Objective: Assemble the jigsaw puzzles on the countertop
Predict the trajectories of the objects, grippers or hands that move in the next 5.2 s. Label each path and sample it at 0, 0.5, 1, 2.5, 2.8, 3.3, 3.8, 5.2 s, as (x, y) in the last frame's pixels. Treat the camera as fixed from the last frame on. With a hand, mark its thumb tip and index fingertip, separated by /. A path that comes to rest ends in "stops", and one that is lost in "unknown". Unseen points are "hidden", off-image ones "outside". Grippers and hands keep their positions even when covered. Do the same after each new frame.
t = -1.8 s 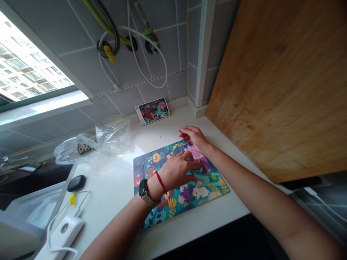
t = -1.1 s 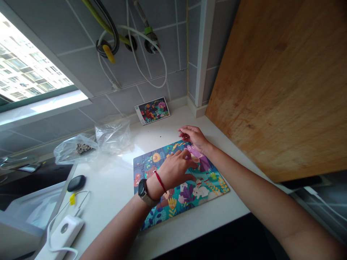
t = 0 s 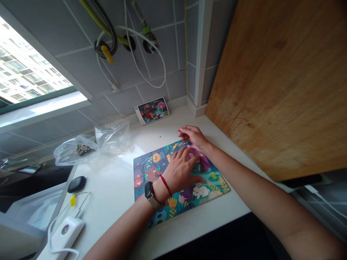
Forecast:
left hand: (205, 181)/(200, 158) (211, 178)/(200, 152) (209, 180)/(200, 154) (151, 232)/(150, 202) (139, 236)/(134, 210) (137, 232)/(139, 222) (136, 233)/(140, 226) (145, 233)/(131, 208)
right hand: (178, 129)/(178, 131) (178, 129)/(178, 132) (175, 132)/(177, 135) (174, 142)/(174, 144) (178, 135)/(177, 136) (187, 125)/(188, 127) (193, 123)/(192, 124) (190, 125)/(190, 126)

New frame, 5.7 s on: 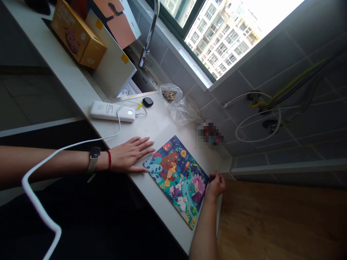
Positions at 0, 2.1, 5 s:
clear plastic bag: (170, 95) (174, 101) (175, 100)
left hand: (147, 170)/(155, 152) (182, 135)/(182, 140) unknown
right hand: (217, 173)/(215, 171) (171, 106)/(173, 106) (162, 94)/(166, 94)

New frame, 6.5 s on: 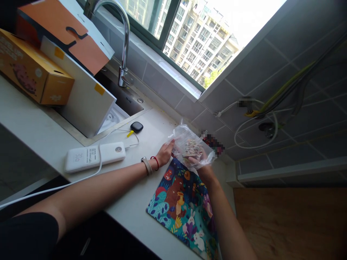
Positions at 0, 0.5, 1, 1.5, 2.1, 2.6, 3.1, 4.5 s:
clear plastic bag: (190, 147) (171, 120) (163, 123) stops
bunch of loose jigsaw pieces: (192, 150) (214, 167) (223, 174) (232, 181) (232, 183) (227, 180) (223, 179) (220, 171)
left hand: (176, 138)/(181, 140) (167, 127)/(169, 130) (182, 144)/(179, 152) (185, 156)/(180, 161) (180, 156)/(180, 150) (183, 159)/(182, 159) (183, 159)/(181, 161) (184, 155)/(181, 159)
right hand: (189, 158)/(193, 146) (208, 168)/(213, 163) (216, 174)/(217, 170) (217, 177)/(221, 174) (215, 175)/(220, 173) (213, 174)/(218, 170) (215, 175)/(218, 174) (225, 181)/(222, 182)

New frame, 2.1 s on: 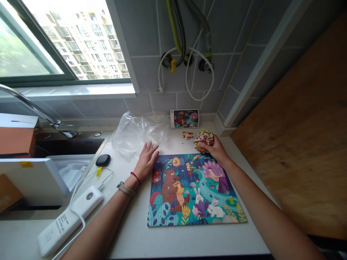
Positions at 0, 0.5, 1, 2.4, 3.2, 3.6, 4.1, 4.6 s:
folded puzzle picture card: (185, 119) (185, 119) (185, 119) (185, 119) (184, 119) (185, 119) (182, 149) (178, 154)
bunch of loose jigsaw pieces: (204, 140) (202, 140) (199, 141) (196, 139) stops
left hand: (158, 152)/(158, 146) (158, 153)/(161, 153) (158, 153)/(161, 155) (156, 150)/(159, 154) (153, 149)/(158, 153) (153, 148)/(158, 153) (159, 156)/(161, 148) (156, 154)/(160, 150)
right hand: (198, 142)/(205, 135) (198, 142)/(203, 133) (202, 141)/(205, 137) (212, 139)/(212, 141) (193, 118)/(194, 117) (196, 116)/(200, 116) (200, 148)/(206, 146) (198, 151)/(199, 152)

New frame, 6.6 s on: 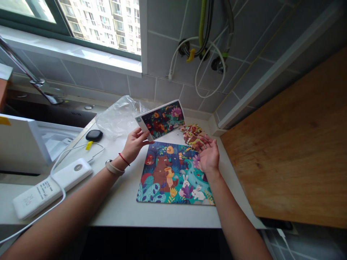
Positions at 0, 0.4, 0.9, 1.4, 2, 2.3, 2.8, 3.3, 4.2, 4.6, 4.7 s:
folded puzzle picture card: (162, 120) (168, 124) (175, 141) (173, 141) (175, 143) (175, 143) (174, 142) (170, 143) (169, 137) (174, 132) (175, 133)
left hand: (151, 132)/(153, 128) (154, 136)/(155, 133) (152, 138)/(157, 132) (151, 137)/(156, 130) (152, 137)/(156, 130) (152, 137)/(156, 130) (154, 138)/(154, 130) (152, 134)/(145, 121) (145, 129)/(144, 122) (147, 132)/(146, 124) (149, 132)/(147, 125)
right hand: (215, 139)/(205, 137) (210, 137)/(200, 139) (187, 150)/(185, 139) (185, 153)/(185, 140) (182, 154)/(180, 148) (182, 155)/(180, 148) (183, 155)/(180, 151) (181, 156)/(178, 152) (184, 155)/(181, 154) (194, 147)/(185, 147) (194, 147)/(186, 148)

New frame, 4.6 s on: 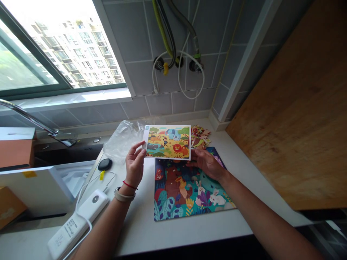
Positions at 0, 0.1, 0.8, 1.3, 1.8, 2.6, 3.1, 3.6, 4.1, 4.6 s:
folded puzzle picture card: (168, 142) (169, 143) (177, 143) (182, 119) (175, 115) (178, 116) stops
left hand: (146, 149)/(144, 142) (148, 149)/(146, 142) (157, 152)/(153, 143) (156, 150)/(158, 150) (156, 150)/(159, 150) (156, 150)/(159, 151) (156, 150)/(160, 151) (158, 150)/(161, 154) stops
right hand: (194, 151)/(188, 153) (195, 151)/(188, 153) (191, 149)/(194, 145) (197, 125)/(201, 126) (187, 114)/(189, 116) (190, 118)/(193, 117) unknown

